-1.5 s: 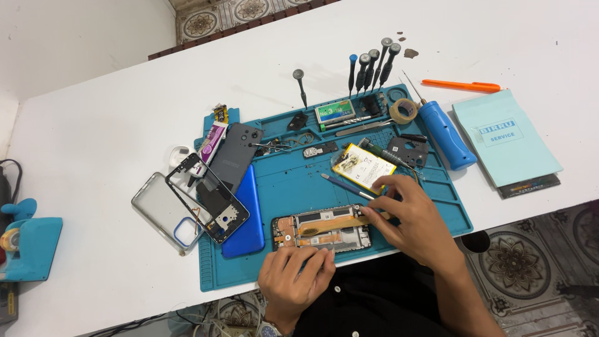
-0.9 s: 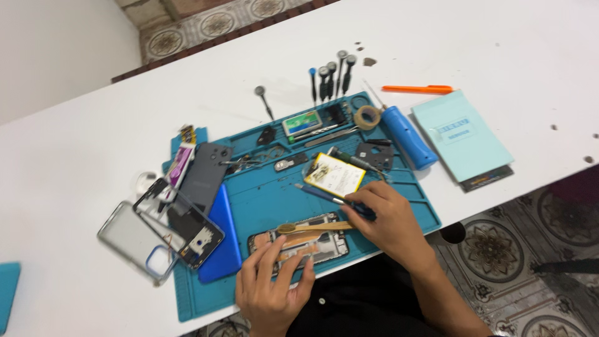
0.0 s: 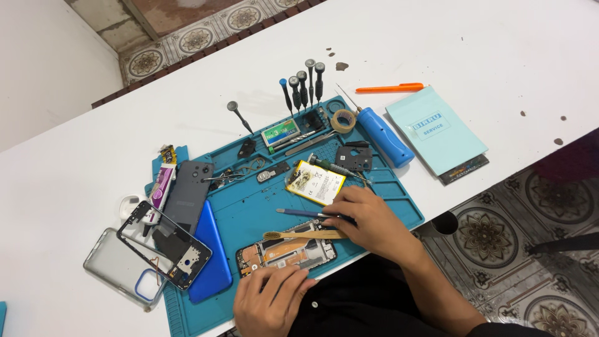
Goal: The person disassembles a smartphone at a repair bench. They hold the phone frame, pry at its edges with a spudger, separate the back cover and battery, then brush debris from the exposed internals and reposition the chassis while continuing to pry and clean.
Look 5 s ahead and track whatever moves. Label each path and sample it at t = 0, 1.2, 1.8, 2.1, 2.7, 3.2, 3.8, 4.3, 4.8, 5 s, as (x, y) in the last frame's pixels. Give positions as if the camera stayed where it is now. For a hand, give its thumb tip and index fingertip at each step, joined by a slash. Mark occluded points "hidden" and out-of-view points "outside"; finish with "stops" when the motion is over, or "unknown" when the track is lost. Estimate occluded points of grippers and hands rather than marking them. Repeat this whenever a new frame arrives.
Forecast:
wooden toothbrush: (309, 235) (323, 237) (315, 239) (322, 239) (358, 229) (356, 228) (332, 242) (326, 248) (318, 249) (320, 250)
blue pry tool: (315, 214) (345, 202) (350, 242) (362, 229) (399, 205) (393, 215) (393, 240) (377, 250) (361, 257) (369, 255)
opened phone chassis: (285, 251) (289, 253) (293, 254) (292, 256) (324, 245) (322, 246) (308, 255) (303, 257) (296, 260) (297, 259)
left hand: (313, 283)/(300, 270) (315, 279)/(305, 265) (319, 279)/(308, 256) (320, 278)/(311, 255) (364, 290)/(337, 248) (362, 289)/(336, 250) (349, 282)/(324, 253) (343, 284)/(320, 259) (339, 286)/(314, 263) (338, 287)/(314, 264)
right hand: (327, 225)/(327, 211) (349, 207)/(342, 203) (346, 243)/(339, 237) (343, 235)/(343, 226) (381, 201)/(387, 207) (370, 215)/(374, 214) (361, 232)/(363, 228) (351, 251)/(345, 240) (349, 255)/(335, 241) (344, 256)/(339, 243)

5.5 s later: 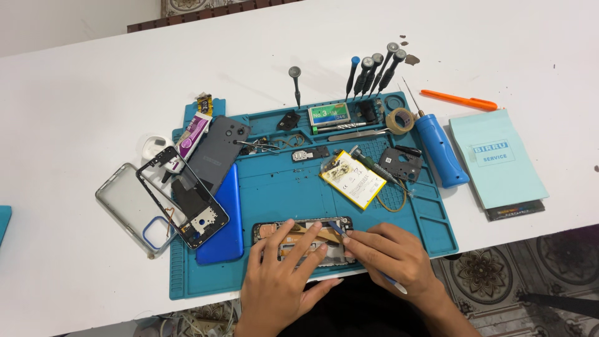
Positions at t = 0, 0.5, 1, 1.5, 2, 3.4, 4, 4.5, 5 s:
wooden toothbrush: (329, 236) (331, 237) (341, 227) (360, 229) (365, 229) (384, 262) (385, 240) (379, 225) (385, 246)
blue pry tool: (369, 259) (369, 264) (387, 243) (411, 243) (417, 243) (446, 253) (447, 239) (436, 230) (440, 236)
left hand: (337, 282)/(321, 250) (342, 285)/(320, 252) (356, 284)/(326, 249) (350, 274)/(326, 254) (339, 270)/(322, 254) (324, 269)/(309, 264) (325, 261)/(312, 257) (323, 256)/(310, 252) (325, 254)/(313, 252)
right hand: (352, 254)/(346, 237) (346, 258)/(343, 239) (364, 234)/(361, 221) (384, 233)/(385, 224) (387, 232)/(386, 225) (409, 254)/(408, 252) (410, 235)/(412, 234) (404, 225)/(405, 222) (406, 240)/(403, 238)

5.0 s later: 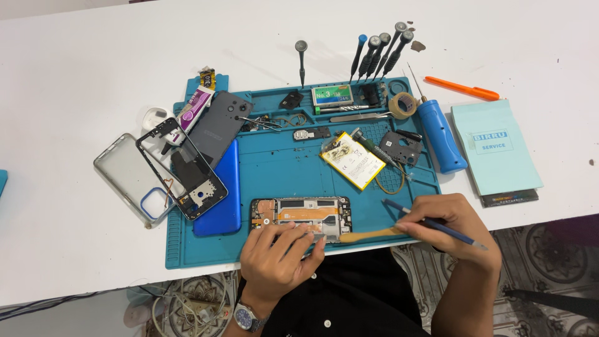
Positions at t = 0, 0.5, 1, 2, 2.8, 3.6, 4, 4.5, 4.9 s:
wooden toothbrush: (379, 233) (377, 204) (373, 208) (368, 216) (365, 202) (365, 221) (367, 219) (362, 207) (361, 204)
blue pry tool: (434, 225) (434, 214) (427, 213) (423, 215) (416, 209) (415, 206) stops
opened phone chassis: (301, 220) (300, 221) (298, 219) (297, 217) (296, 217) (295, 214) (294, 213) (293, 206) (295, 212)
right hand: (400, 228)/(398, 226) (402, 205)/(402, 203) (397, 208)/(396, 208) (384, 209)/(391, 213) (390, 190)/(398, 206) (378, 224)/(387, 197) (384, 229)/(389, 216) (379, 213)/(384, 204) (381, 205)/(386, 202)

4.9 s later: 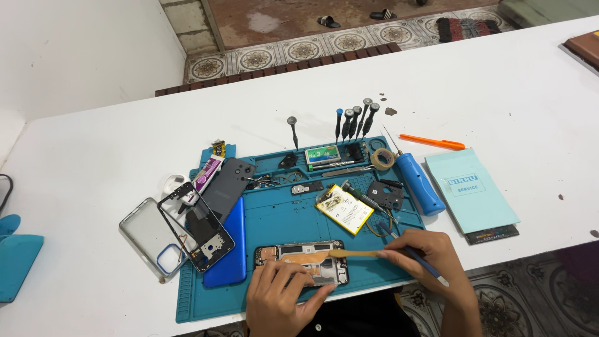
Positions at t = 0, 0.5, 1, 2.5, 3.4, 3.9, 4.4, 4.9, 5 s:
wooden toothbrush: (365, 254) (365, 252) (365, 269) (363, 250) (363, 252) (364, 257) (364, 267) (365, 269) (364, 253)
left hand: (329, 288)/(308, 286) (319, 279)/(307, 283) stops
right hand: (384, 254)/(389, 251) (383, 253)/(386, 249) (379, 262)/(383, 261) (379, 249)/(384, 250) (378, 248)/(384, 248) (377, 253)/(385, 253) (378, 263)/(385, 261) (378, 262)/(385, 262) (380, 249)/(384, 249)

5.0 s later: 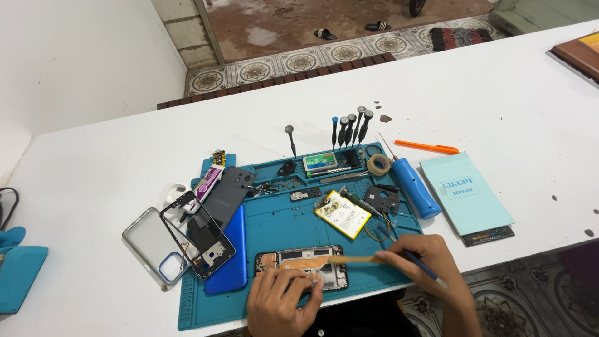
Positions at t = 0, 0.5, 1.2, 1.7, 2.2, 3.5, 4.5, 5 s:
wooden toothbrush: (365, 259) (365, 253) (366, 275) (366, 272) (366, 273) (364, 255) stops
right hand: (381, 255)/(385, 255) (380, 252)/(386, 254) (379, 267)/(390, 270) (379, 267)/(386, 266) (379, 267)/(386, 267) (379, 252)/(385, 254) stops

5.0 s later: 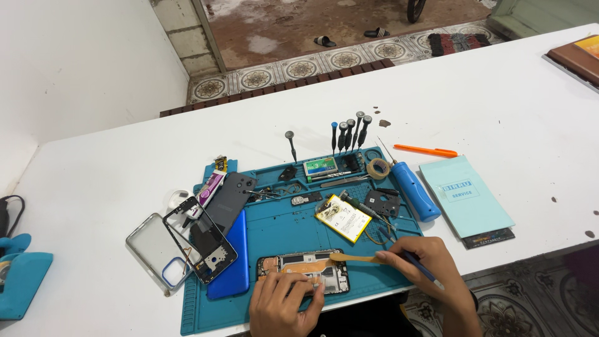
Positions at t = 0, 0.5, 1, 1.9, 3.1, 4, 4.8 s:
right hand: (380, 255)/(387, 259) (380, 258)/(387, 262) (380, 258)/(388, 261) (382, 256)/(389, 259) (379, 268)/(394, 265) stops

